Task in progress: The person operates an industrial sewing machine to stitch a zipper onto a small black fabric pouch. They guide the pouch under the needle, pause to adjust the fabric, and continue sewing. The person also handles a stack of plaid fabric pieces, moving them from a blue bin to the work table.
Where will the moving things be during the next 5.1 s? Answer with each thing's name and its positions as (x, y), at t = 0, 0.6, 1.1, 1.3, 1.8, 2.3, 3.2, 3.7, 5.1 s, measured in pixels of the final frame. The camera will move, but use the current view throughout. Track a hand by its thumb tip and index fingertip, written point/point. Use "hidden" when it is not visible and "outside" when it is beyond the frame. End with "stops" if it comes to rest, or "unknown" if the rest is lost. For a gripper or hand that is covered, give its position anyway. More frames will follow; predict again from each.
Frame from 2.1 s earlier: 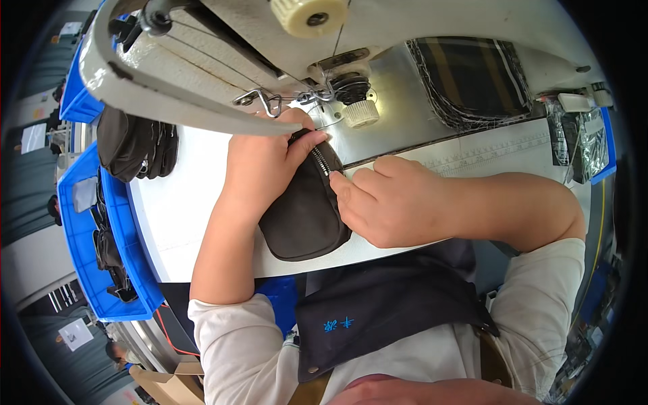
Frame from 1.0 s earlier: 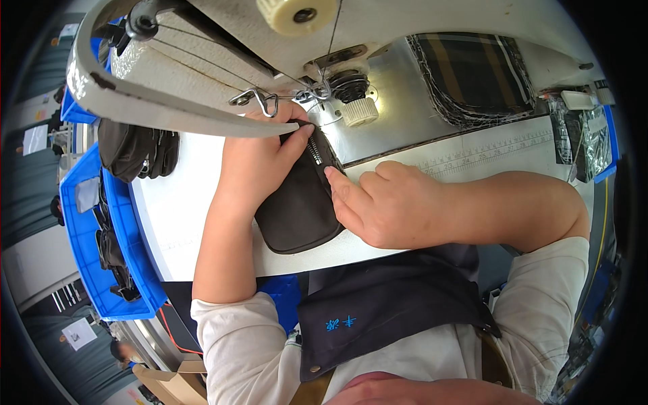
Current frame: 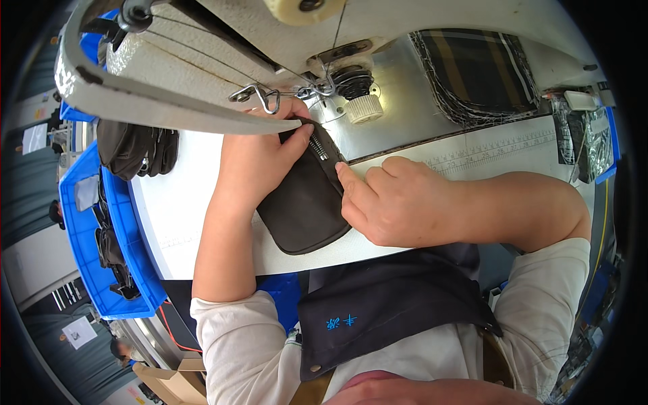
black zippered fabric pouch: (304, 193) (305, 194) (307, 194) (307, 194) (300, 190) (291, 148) (283, 129) (279, 121) (274, 110)
left hand: (306, 127)/(301, 116) (307, 128)/(298, 113) (308, 127)/(296, 114) (309, 126)/(292, 115) (302, 123)/(291, 111) (288, 82)/(287, 58) (312, 159)/(319, 121) (316, 153)/(323, 114) (312, 128)/(318, 103)
right hand: (371, 204)/(369, 192) (371, 205)/(371, 192) (369, 206)/(366, 186) (370, 205)/(368, 185) (371, 195)/(364, 184) (360, 154)/(358, 144) (350, 162)/(352, 143) (353, 155)/(357, 140) (348, 164)/(331, 136)

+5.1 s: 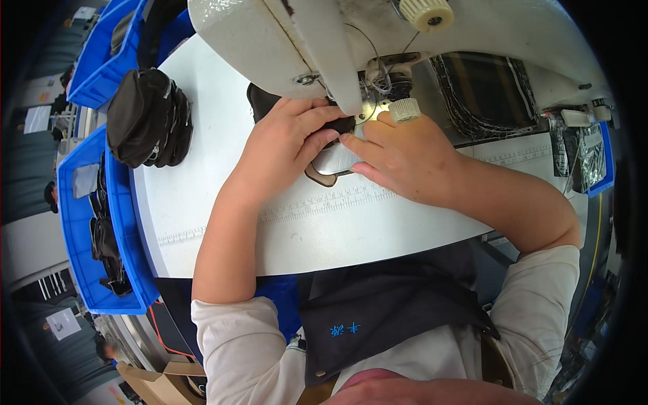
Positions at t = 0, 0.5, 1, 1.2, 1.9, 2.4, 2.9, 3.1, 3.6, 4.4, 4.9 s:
black zippered fabric pouch: (297, 111) (297, 111) (292, 104) (293, 105) (293, 104) (290, 103) (291, 104) (290, 100) (289, 102) (287, 113) (287, 110)
left hand: (332, 132)/(339, 109) (335, 124)/(339, 110) (337, 120)/(339, 106) (332, 122)/(337, 109) (332, 120)/(336, 108) (336, 114)/(327, 98) (322, 121)/(317, 105) (321, 127)/(324, 100) (322, 131)/(333, 104) (323, 135)/(340, 119) (328, 141)/(341, 124)
right hand: (362, 170)/(349, 142) (360, 172)/(345, 143) (355, 171)/(353, 143) (358, 170)/(345, 134) (363, 160)/(369, 132) (361, 154)/(357, 120) (357, 165)/(350, 127) (353, 169)/(343, 129) (352, 170)/(348, 126) (351, 168)/(358, 135) (360, 160)/(362, 139)

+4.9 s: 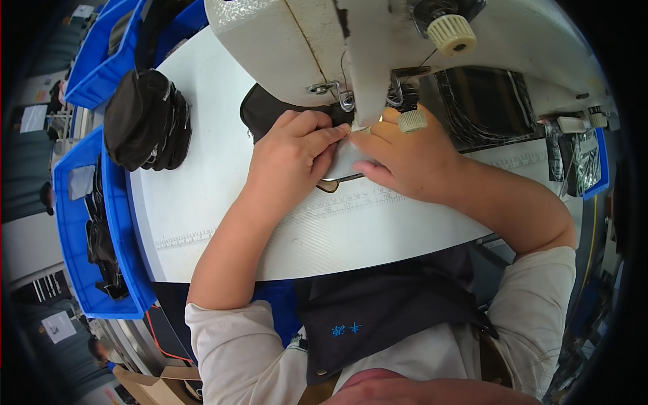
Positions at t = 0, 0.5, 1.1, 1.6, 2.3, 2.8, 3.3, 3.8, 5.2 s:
black zippered fabric pouch: (289, 114) (289, 114) (289, 118) (287, 124) (295, 137) (296, 133) (295, 134) (295, 130) (301, 150)
left hand: (329, 146)/(342, 130) (334, 149)/(338, 135) (321, 124)/(331, 112) (322, 132)/(336, 120) (337, 166)/(337, 121) (319, 156)/(329, 124) (321, 159)/(344, 127) (326, 161)/(344, 128) (335, 164)/(349, 139)
right hand: (361, 166)/(362, 145) (378, 147)/(352, 127) (374, 144)/(352, 127) (371, 145)/(361, 133) (378, 138)/(376, 134) (361, 173)/(357, 154) (368, 167)/(367, 159) (371, 164)/(369, 155) (372, 193)/(367, 174)

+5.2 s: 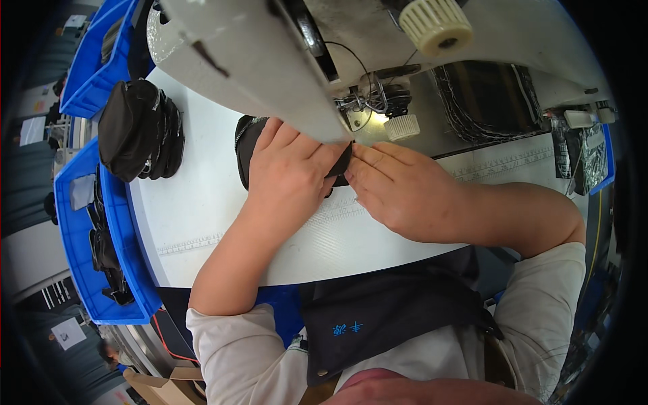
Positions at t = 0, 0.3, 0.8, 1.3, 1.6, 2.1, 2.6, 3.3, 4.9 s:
black zippered fabric pouch: (294, 154) (293, 154) (292, 144) (289, 137) (286, 134) (283, 123) (288, 119) (289, 127) (287, 122)
left hand: (330, 167)/(343, 140) (331, 167)/(343, 141) (334, 171)/(345, 136) (332, 158)/(338, 122) (333, 150)/(337, 114) (325, 132)/(326, 112) (329, 124)/(322, 113) (323, 131)/(328, 101) (332, 128)/(335, 115)
right hand: (369, 195)/(363, 176) (370, 195)/(365, 178) (373, 197)/(365, 179) (367, 194)/(361, 171) (362, 191)/(353, 159) (359, 190)/(353, 159) (350, 129)/(358, 122) (356, 120)/(355, 114) (356, 126)/(361, 123)

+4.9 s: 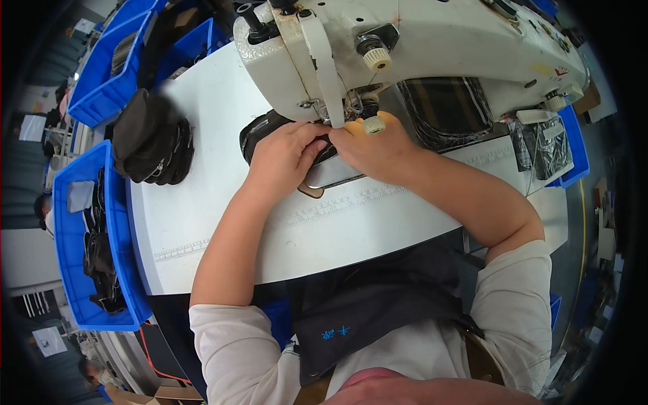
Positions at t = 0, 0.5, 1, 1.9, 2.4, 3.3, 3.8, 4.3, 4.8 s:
black zippered fabric pouch: (286, 140) (283, 141) (283, 146) (279, 141) (277, 138) (277, 135) (277, 136) (282, 150) (284, 154)
left hand: (322, 145)/(324, 135) (310, 148)/(318, 138) (309, 149)/(312, 139) (315, 143)/(321, 132) (313, 145)/(314, 135) (314, 140)/(314, 132) (315, 139)/(314, 132) (321, 172)/(315, 142) (311, 177)/(318, 144)
right hand: (341, 145)/(345, 142) (350, 168)/(346, 161) (356, 175)/(333, 158) (351, 167)/(333, 151) (349, 167)/(329, 151) (348, 165)/(335, 151) (347, 164)/(337, 153) (348, 164)/(335, 152) (354, 167)/(327, 158)

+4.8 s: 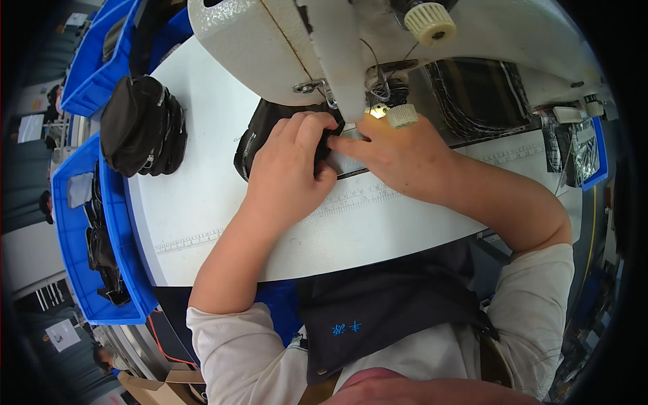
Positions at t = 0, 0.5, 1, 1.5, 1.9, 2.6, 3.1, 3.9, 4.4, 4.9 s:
black zippered fabric pouch: (288, 137) (286, 138) (284, 140) (284, 141) (284, 137) (288, 150) (298, 150) (288, 149) (293, 146) (299, 151)
left hand: (320, 163)/(327, 125) (316, 164)/(320, 115) (313, 146)/(322, 126) (315, 143)/(332, 125) (311, 148)/(330, 128) (302, 151)/(308, 136) (305, 126)/(319, 115) (312, 131)/(330, 115) stops
right hand: (369, 152)/(338, 141) (367, 157)/(331, 145) (361, 156)/(345, 142) (360, 158)/(351, 148) (359, 158)/(349, 145) (336, 159)/(339, 147) (341, 160)/(341, 147) (366, 165)/(350, 147) (369, 161)/(354, 141) (367, 157)/(350, 142)

